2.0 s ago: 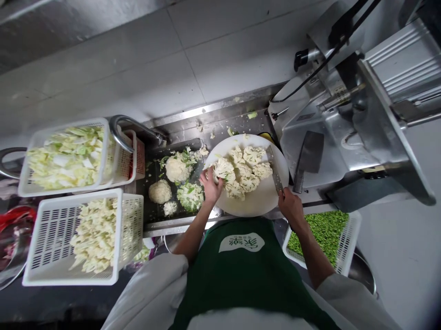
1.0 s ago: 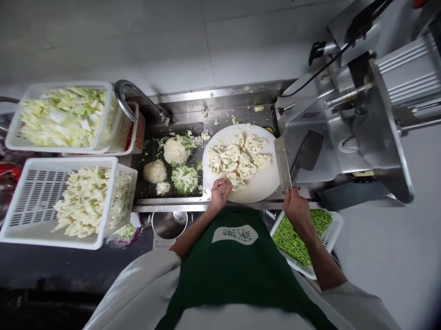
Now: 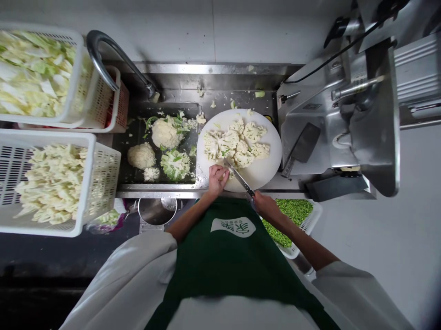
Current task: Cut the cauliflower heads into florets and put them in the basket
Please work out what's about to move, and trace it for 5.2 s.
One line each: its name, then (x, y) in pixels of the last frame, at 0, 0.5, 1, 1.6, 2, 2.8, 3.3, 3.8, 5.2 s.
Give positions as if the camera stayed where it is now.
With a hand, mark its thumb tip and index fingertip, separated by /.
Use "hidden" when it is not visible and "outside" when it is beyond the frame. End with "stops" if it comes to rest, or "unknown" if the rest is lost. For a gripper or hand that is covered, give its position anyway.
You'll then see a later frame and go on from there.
steel cleaver with black handle: (241, 181) (242, 180) (232, 176) (260, 182) (253, 189) (246, 190) (257, 185) (269, 174) (269, 173)
cauliflower chunk: (229, 168) (223, 170) (218, 168) hidden hidden hidden hidden hidden hidden
left hand: (230, 173)/(229, 171) (219, 171)/(219, 171) (215, 169)/(216, 168) (229, 169)/(231, 164) (233, 176)/(232, 176) (232, 175)/(233, 172) (234, 169)/(233, 166) (246, 162)/(247, 164) (248, 163)/(247, 166)
right hand: (255, 199)/(256, 200) (261, 201)/(262, 204) (248, 195)/(249, 197) (272, 209)/(271, 211) (256, 218)/(256, 221) (249, 217)/(250, 219) (263, 212)/(263, 213) (291, 188)/(287, 186) (288, 191)/(288, 193)

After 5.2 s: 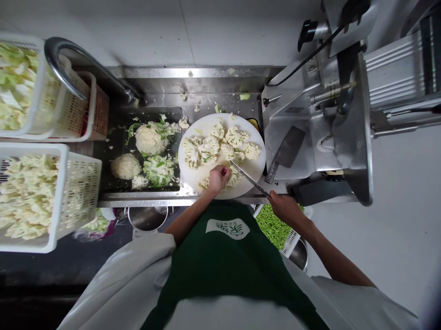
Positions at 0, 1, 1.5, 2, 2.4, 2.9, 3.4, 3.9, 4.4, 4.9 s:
steel cleaver with black handle: (250, 179) (257, 175) (255, 174) (274, 171) (281, 176) (264, 167) (260, 164) (262, 168) (260, 162) (256, 162)
cauliflower chunk with stem: (252, 150) (252, 150) (252, 150) (252, 150) (249, 151) (246, 152) (245, 152) (245, 149) (243, 148) hidden
left hand: (229, 169)/(228, 173) (239, 163)/(239, 163) (236, 162)/(236, 160) (244, 153)/(246, 151) (255, 150)/(257, 144) (251, 151)/(251, 151) (251, 151)/(251, 151) (250, 148)/(252, 146) (247, 148)/(248, 151) (245, 149)/(246, 153)
right hand: (268, 198)/(269, 199) (270, 197)/(270, 196) (274, 195)/(274, 195) (287, 197)/(287, 200) (284, 202)/(282, 205) (271, 193)/(270, 195) (263, 188)/(262, 190) (268, 190)/(267, 193) (266, 184)/(266, 187) (264, 185)/(263, 187)

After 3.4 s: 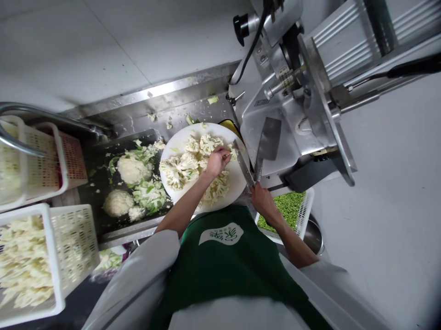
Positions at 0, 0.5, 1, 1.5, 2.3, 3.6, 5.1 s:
steel cleaver with black handle: (244, 166) (247, 169) (242, 165) (239, 165) (251, 172) (265, 177) hidden
handful of cut cauliflower florets: hidden hidden hidden hidden hidden (214, 183) (209, 193)
left hand: (231, 156)/(231, 156) (228, 153)/(231, 150) (226, 154)/(229, 156) (225, 155)/(228, 158) (233, 162)/(234, 161) (224, 144)/(224, 142) (215, 211)/(219, 190)
right hand: (253, 189)/(253, 190) (258, 190)/(259, 192) (254, 186)/(255, 187) (252, 186)/(253, 188) (261, 198)/(262, 201) (267, 202)/(266, 204) unknown

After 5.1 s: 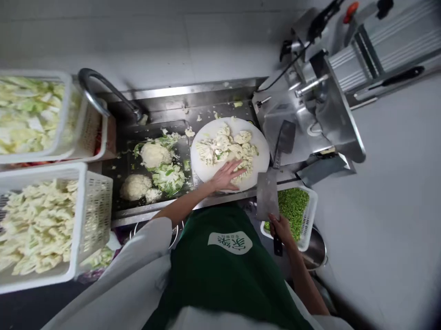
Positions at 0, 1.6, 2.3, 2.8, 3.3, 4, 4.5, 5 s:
steel cleaver with black handle: hidden (121, 189) (291, 181) (278, 164) (255, 173) (243, 172) (245, 174) (268, 162)
handful of cut cauliflower florets: (240, 170) (25, 216) hidden hidden hidden hidden hidden hidden
left hand: (239, 191)/(245, 171) (44, 198)/(43, 198) (252, 159)/(251, 148) (247, 163)/(245, 152) (233, 173)/(231, 172) (235, 171)/(232, 170) (227, 173)/(226, 171) (244, 176)/(239, 165)

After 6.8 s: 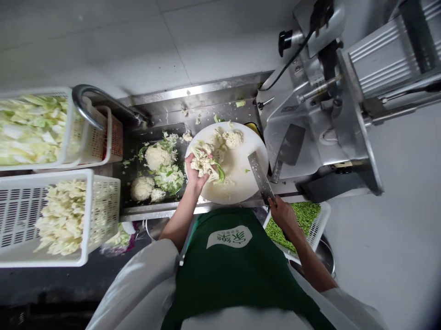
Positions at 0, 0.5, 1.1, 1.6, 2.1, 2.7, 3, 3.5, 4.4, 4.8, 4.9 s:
steel cleaver with black handle: (261, 180) (254, 178) (245, 182) (246, 180) (256, 175) (256, 175) (256, 175) (256, 173) (240, 192) (237, 194) (236, 191)
handful of cut cauliflower florets: (203, 163) (196, 152) (197, 156) (121, 178) hidden hidden hidden hidden hidden hidden hidden
small cauliflower floret: hidden hidden hidden hidden hidden hidden hidden (225, 153) (222, 178) stops
left hand: (197, 151)/(208, 152) (182, 138)/(201, 142) (187, 140)/(200, 145) (98, 171)/(117, 169) unknown
right hand: (270, 200)/(269, 205) (262, 199)/(262, 203) (254, 198)/(260, 206) (253, 195)/(260, 203) (263, 192)/(266, 199) (260, 193)/(260, 198) (261, 192)/(261, 197) (263, 191)/(262, 196) (257, 213)/(258, 215) (249, 211)/(250, 213) (250, 210)/(251, 212)

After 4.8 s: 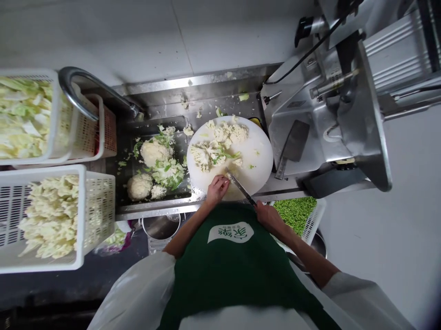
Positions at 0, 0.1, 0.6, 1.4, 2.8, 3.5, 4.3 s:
steel cleaver with black handle: (242, 190) (241, 187) (266, 172) (265, 171) (268, 173) (239, 182) (226, 184)
small cauliflower piece: hidden hidden (230, 141) (236, 143) (175, 130) (193, 194) (205, 183)
left hand: (228, 182)/(228, 182) (226, 177)/(226, 177) (231, 149)/(231, 142) (237, 142)/(235, 138) (179, 129)/(177, 127) (198, 191)/(198, 190) (206, 184)/(206, 182)
right hand: (255, 207)/(256, 209) (256, 206)/(257, 208) (274, 193)/(274, 197) (273, 192)/(273, 196) (275, 192)/(273, 196) (262, 200)/(265, 204) (246, 194)/(249, 195)

